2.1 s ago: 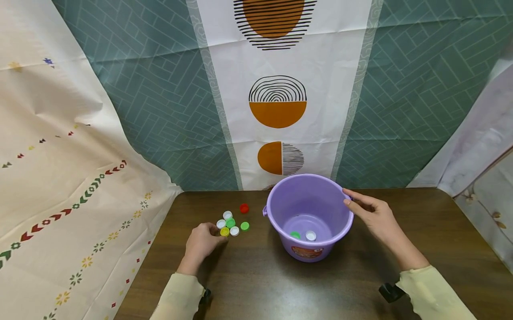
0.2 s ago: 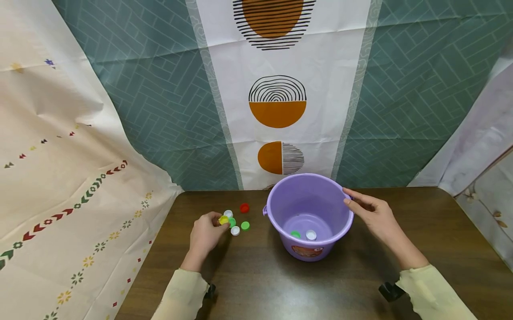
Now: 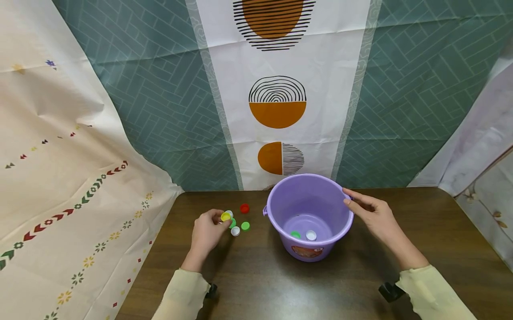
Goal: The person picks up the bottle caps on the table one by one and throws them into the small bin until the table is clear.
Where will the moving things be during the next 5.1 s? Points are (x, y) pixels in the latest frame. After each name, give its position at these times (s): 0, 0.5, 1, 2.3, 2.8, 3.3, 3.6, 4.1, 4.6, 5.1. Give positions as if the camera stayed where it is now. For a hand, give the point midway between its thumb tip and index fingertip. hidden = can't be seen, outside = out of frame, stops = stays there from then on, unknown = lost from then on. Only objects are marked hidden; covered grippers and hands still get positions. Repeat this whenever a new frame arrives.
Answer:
yellow bottle cap: (225, 216) (230, 207) (234, 198) (259, 185) (273, 183) (289, 186) (296, 189) (317, 234) stops
left hand: (225, 218) (230, 208) (234, 199) (260, 186) (274, 185) (291, 188) (298, 191) (300, 186) (296, 186) (280, 186)

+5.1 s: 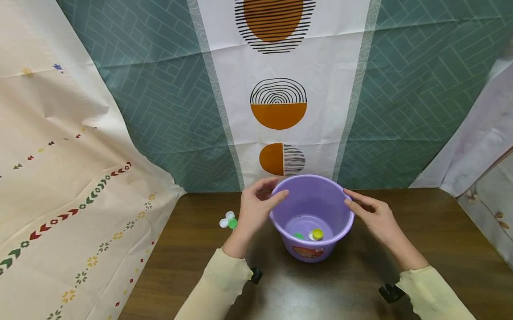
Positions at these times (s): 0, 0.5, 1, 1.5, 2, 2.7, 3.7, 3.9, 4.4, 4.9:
white bottle cap: (237, 232) (237, 232) (237, 232) (237, 232) (237, 232) (237, 231) (236, 229) (235, 226) (236, 216) (239, 209)
left hand: (281, 186) (248, 196) (232, 206) (231, 225) (234, 237) (235, 237) (234, 233) (232, 229) (235, 219) (238, 211)

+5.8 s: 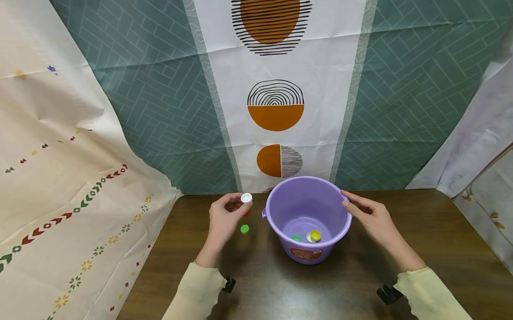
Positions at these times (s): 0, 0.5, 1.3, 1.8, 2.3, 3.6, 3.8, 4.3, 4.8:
white bottle cap: (246, 198) (253, 192) (265, 188) (281, 188) (292, 190) hidden hidden hidden hidden
left hand: (245, 201) (251, 195) (265, 190) (279, 191) (292, 192) (297, 191) (296, 190) (279, 187) (240, 193)

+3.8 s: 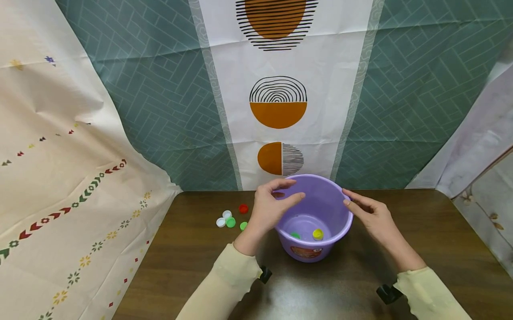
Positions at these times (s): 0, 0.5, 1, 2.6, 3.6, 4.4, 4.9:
white bottle cap: (220, 222) (220, 222) (220, 222) (220, 222) (223, 222) (223, 212) (228, 202)
left hand: (298, 189) (280, 186) (241, 190) (219, 224) (220, 226) (220, 214) (225, 203)

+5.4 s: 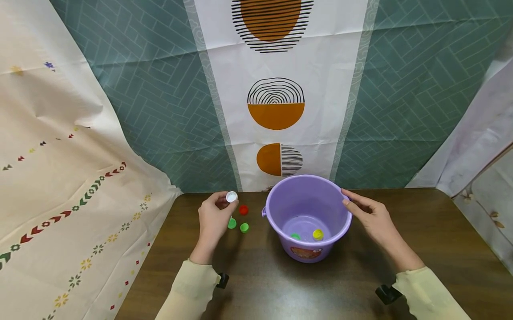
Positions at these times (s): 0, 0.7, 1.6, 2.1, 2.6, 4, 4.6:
white bottle cap: (232, 196) (240, 190) (256, 190) (270, 189) (284, 189) (320, 224) (320, 224)
left hand: (230, 198) (239, 193) (255, 192) (269, 192) (283, 192) (296, 191) (271, 189)

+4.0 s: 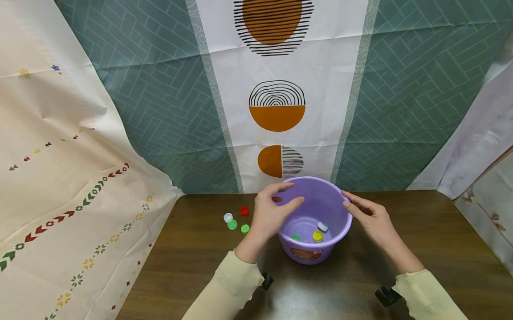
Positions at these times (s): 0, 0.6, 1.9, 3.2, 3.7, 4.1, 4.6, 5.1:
left hand: (296, 191) (272, 189) (220, 209) (228, 215) (224, 219) (221, 223) (219, 222) (224, 209)

